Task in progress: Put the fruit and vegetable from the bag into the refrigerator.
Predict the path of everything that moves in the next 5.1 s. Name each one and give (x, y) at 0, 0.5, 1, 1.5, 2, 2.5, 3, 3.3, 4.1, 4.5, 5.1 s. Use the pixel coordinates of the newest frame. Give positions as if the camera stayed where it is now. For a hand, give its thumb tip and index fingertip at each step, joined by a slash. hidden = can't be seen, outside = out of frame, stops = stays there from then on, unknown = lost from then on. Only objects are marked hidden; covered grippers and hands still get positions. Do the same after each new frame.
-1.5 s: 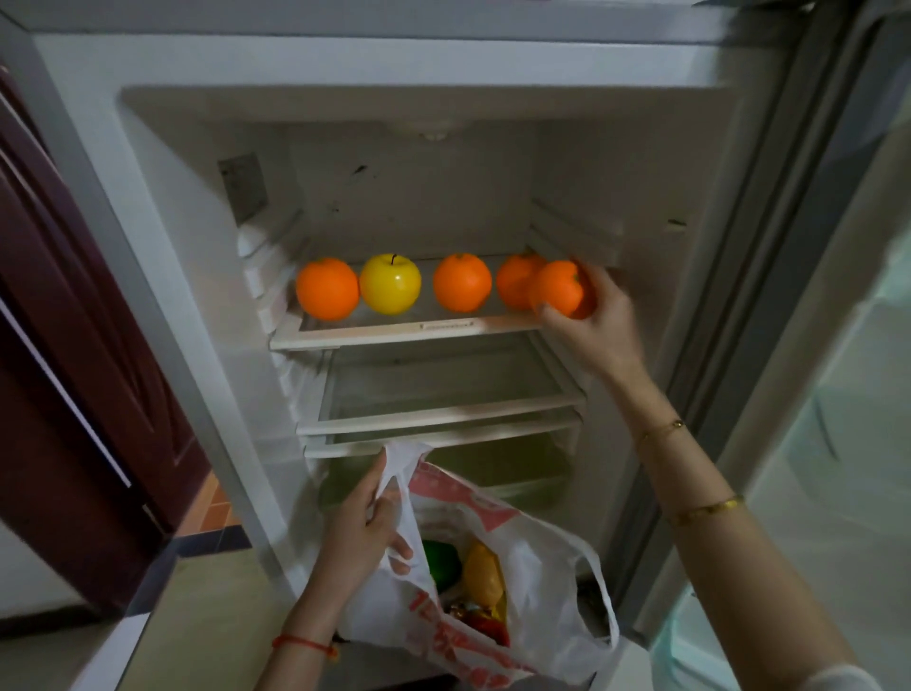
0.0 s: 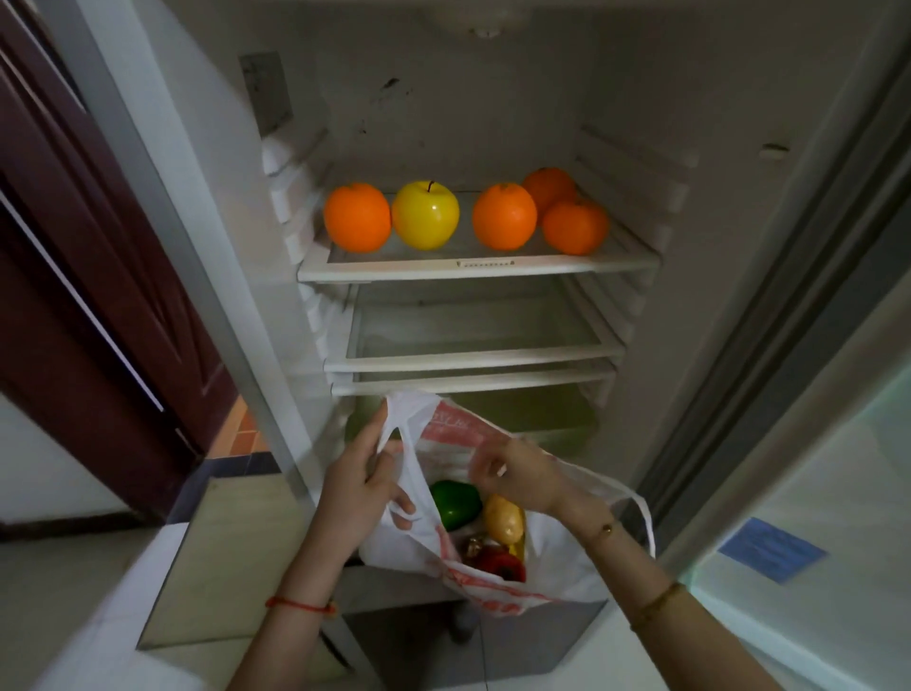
white plastic bag with red print: (491, 513) (488, 525) (485, 521) (463, 510) (442, 513) (442, 515) (467, 514) (469, 508) (474, 513) (465, 511) (485, 526)
yellow potato: (504, 519) (497, 517) (451, 460) (417, 322) (368, 319) (362, 329) stops
green bell pepper: (455, 503) (455, 503) (455, 503) (455, 503) (455, 503) (455, 503) (443, 502) (436, 503) (433, 314) (413, 309) (412, 311)
left hand: (399, 448)/(386, 395) (383, 477)/(370, 421) (377, 465)/(364, 410) (371, 450)/(358, 397) (362, 444)/(348, 394) (365, 448)/(349, 396) (363, 460)/(349, 404) (356, 464)/(346, 405) (375, 444)/(364, 390) (375, 442)/(365, 392) (388, 464)/(385, 413)
right hand: (473, 474)/(472, 475) (501, 524)/(487, 478) (446, 490)/(456, 431) (409, 345)/(436, 321) (342, 329)/(399, 311) (404, 338)/(405, 351) (443, 527)/(438, 467) (436, 526)/(439, 462) (426, 328)/(454, 300) (406, 322)/(438, 294) (463, 533)/(478, 527)

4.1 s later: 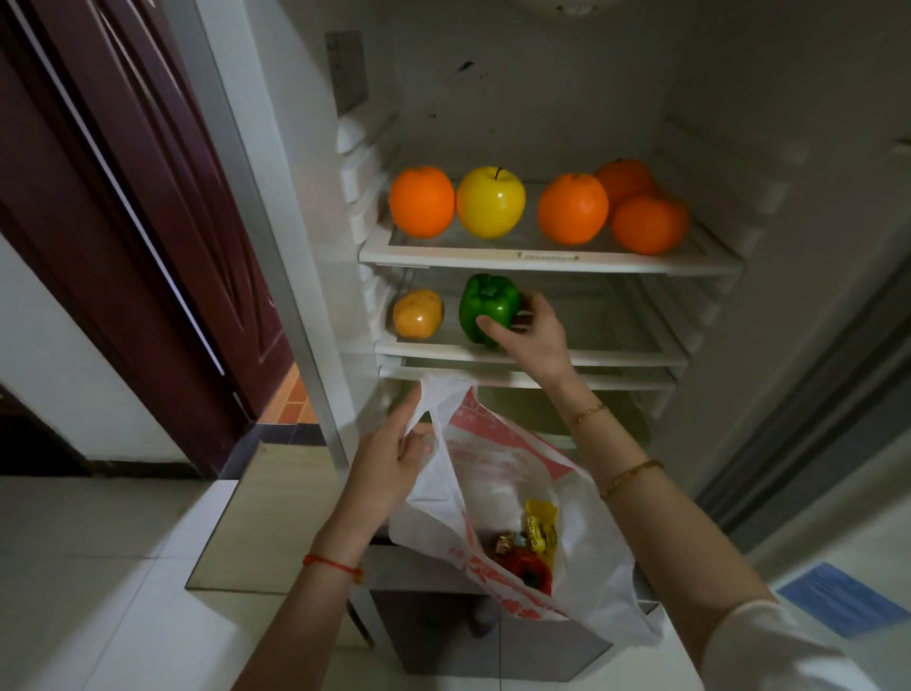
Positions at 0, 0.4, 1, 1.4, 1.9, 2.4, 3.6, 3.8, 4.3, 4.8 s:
white plastic bag with red print: (512, 513) (503, 510) (523, 529) (520, 525) (529, 533) (529, 514) (548, 512) (547, 506) (544, 501) (545, 526)
green bell pepper: (488, 306) (468, 300) stops
red bell pepper: (525, 571) (525, 571) (525, 571) (510, 586) (515, 482) (543, 306) (523, 308) stops
yellow snack packet: (541, 527) (541, 527) (541, 527) (541, 527) (541, 527) (541, 527) (542, 527) (539, 526) (537, 514) (601, 523)
left hand: (419, 431)/(413, 376) (420, 429)/(414, 378) (430, 452)/(432, 401) (428, 464)/(436, 411) (433, 449)/(432, 393) (439, 431)/(444, 379) (465, 448)/(473, 397) (462, 449)/(474, 399) (469, 443)/(482, 396) (515, 455)/(533, 411)
right hand: (480, 321)/(510, 294) (460, 312)/(494, 287) (497, 531)/(512, 527) (502, 607)/(509, 540) (500, 512)/(518, 453) (529, 321)/(564, 286) (535, 539)/(553, 541) (512, 541)/(549, 531) (520, 532)/(549, 520) (586, 515)/(593, 521)

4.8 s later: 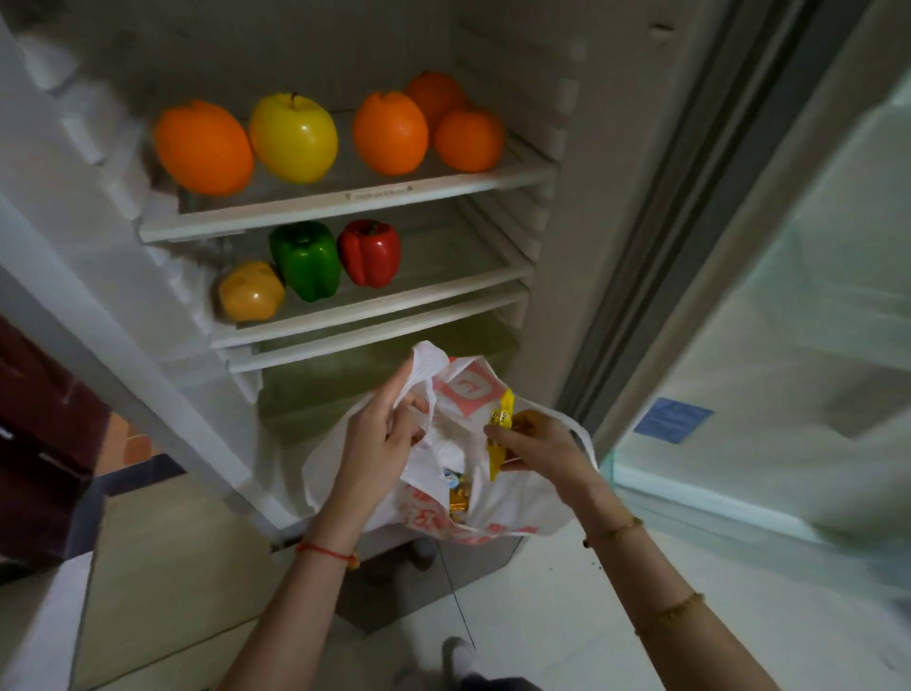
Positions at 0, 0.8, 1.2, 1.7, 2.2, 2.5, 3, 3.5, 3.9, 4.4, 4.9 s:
white plastic bag with red print: (453, 456) (481, 451) (479, 455) (475, 452) (469, 452) (460, 448) (457, 443) (458, 452) (469, 452) (485, 451) (484, 456)
yellow snack packet: (500, 432) (652, 470) (628, 474) stops
gold foil snack packet: (458, 499) (458, 499) (458, 499) (458, 499) (439, 505) (431, 506) (431, 507) (442, 466) (587, 433) (653, 468) (624, 468)
left hand: (406, 402)/(411, 354) (448, 402)/(443, 355) (437, 408)/(435, 359) (415, 411)/(415, 361) (381, 439)/(378, 387) (363, 443)/(363, 390) (375, 435)/(379, 383) (402, 423)/(403, 373) (453, 403)/(449, 350) (465, 396)/(458, 344) (447, 409)/(442, 354)
right hand: (485, 430)/(493, 433) (630, 465)/(657, 484) (610, 478)/(633, 486) (575, 430)/(584, 445) (452, 510)/(441, 502) (432, 482)/(429, 488) (430, 484)/(426, 476) (423, 485)/(443, 453) (581, 450)/(600, 445) (650, 478)/(654, 498) (606, 482)/(638, 482)

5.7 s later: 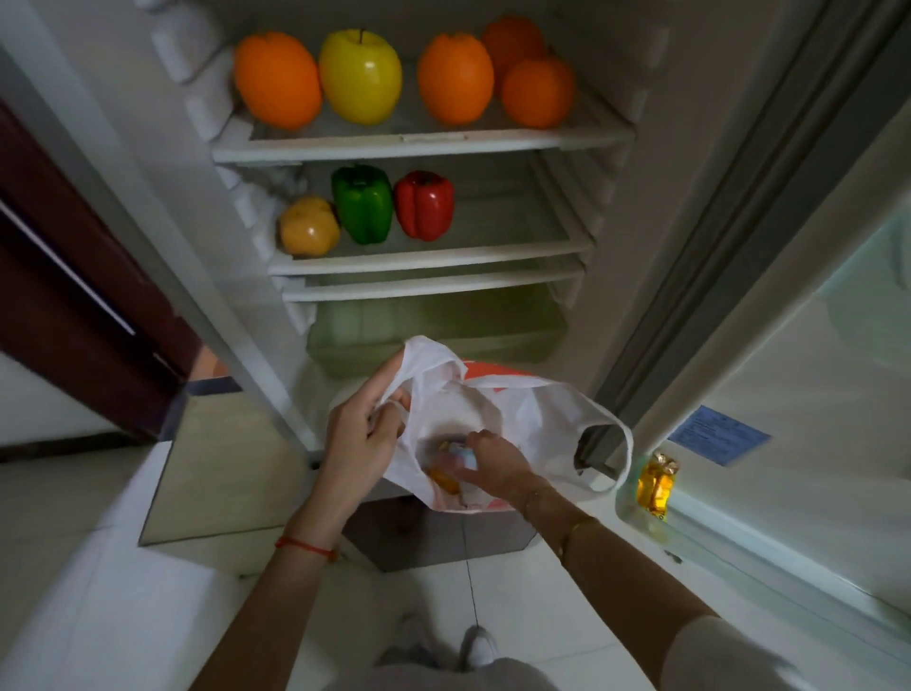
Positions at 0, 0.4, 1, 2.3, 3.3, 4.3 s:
white plastic bag with red print: (491, 430) (469, 422) (470, 418) (464, 418) (512, 435) (477, 424)
blue and gold snack packets: (450, 464) (431, 465) (435, 459) (456, 436) (673, 480) (678, 491)
left hand: (391, 404)/(400, 348) (375, 404)/(384, 353) (396, 394)/(409, 339) (407, 384)/(418, 332) (503, 384)/(517, 327) (401, 393)/(397, 333)
right hand: (442, 463)/(458, 443) (434, 471)/(461, 424) (430, 465)/(446, 438) (437, 449)/(463, 436) (644, 480)/(662, 497) (576, 427)/(587, 439)

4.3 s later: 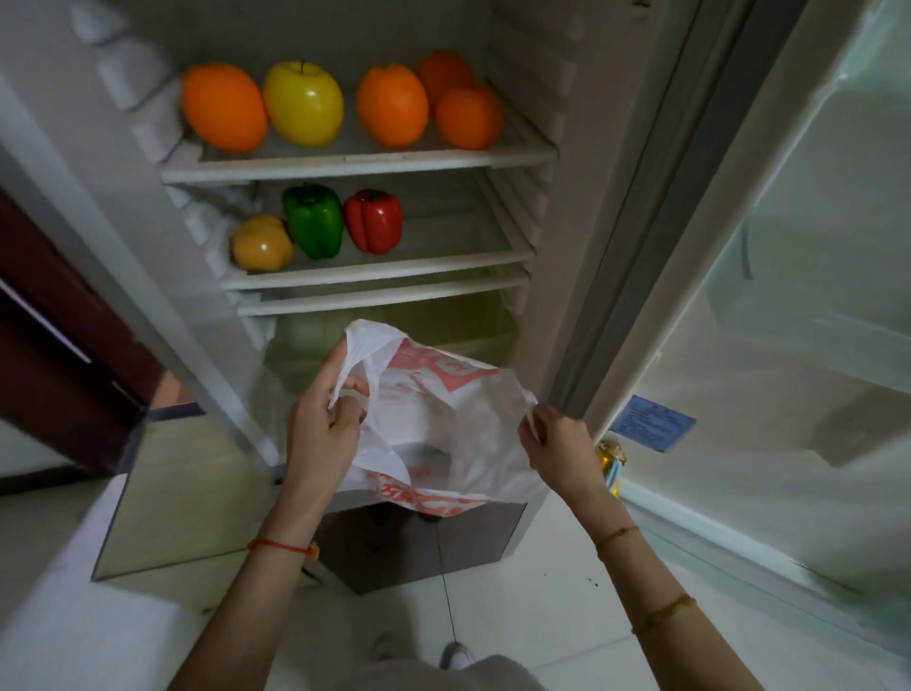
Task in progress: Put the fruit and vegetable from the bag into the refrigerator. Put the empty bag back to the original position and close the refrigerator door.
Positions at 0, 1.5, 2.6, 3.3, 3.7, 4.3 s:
white plastic bag with red print: (427, 423) (151, 578) (218, 463) (185, 449) (182, 459) (182, 459)
left hand: (350, 396)/(344, 338) outside (98, 489)/(117, 485) (8, 429)/(16, 416) outside/(14, 426) (152, 647)/(196, 595)
right hand: (524, 422)/(534, 434) (77, 452)/(85, 455) (169, 416)/(180, 399) (65, 397)/(104, 388) (124, 481)/(161, 442) outside

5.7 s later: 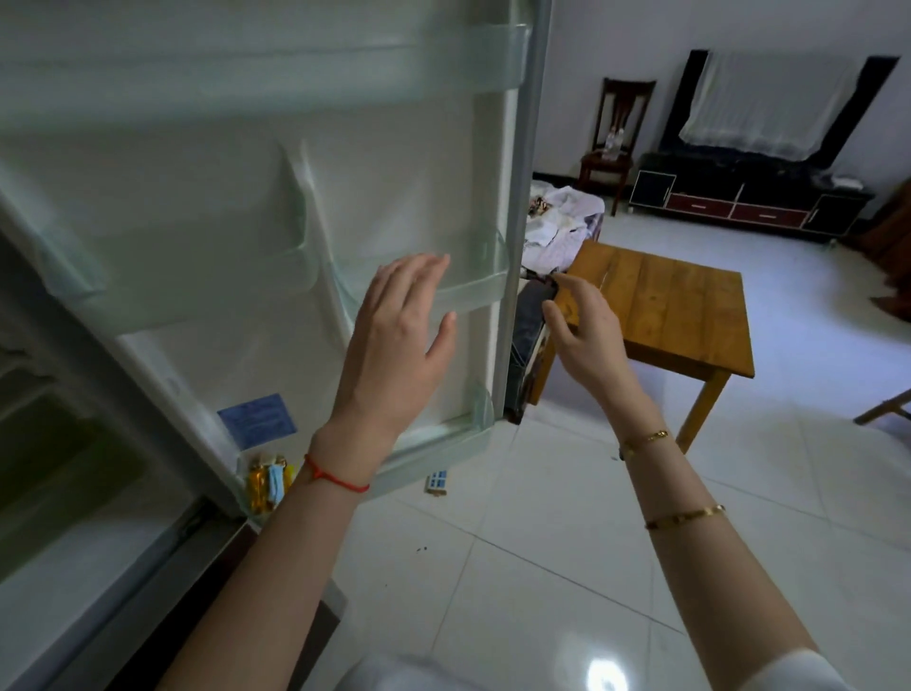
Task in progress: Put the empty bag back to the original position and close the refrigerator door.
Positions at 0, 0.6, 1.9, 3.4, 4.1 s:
refrigerator door: (285, 214) (312, 211) (468, 363) outside outside
left hand: (441, 311)/(436, 259) (481, 311)/(466, 285) (638, 623)/(596, 567) unknown
right hand: (545, 303)/(556, 275) (528, 255)/(522, 240) (643, 498)/(630, 470) unknown

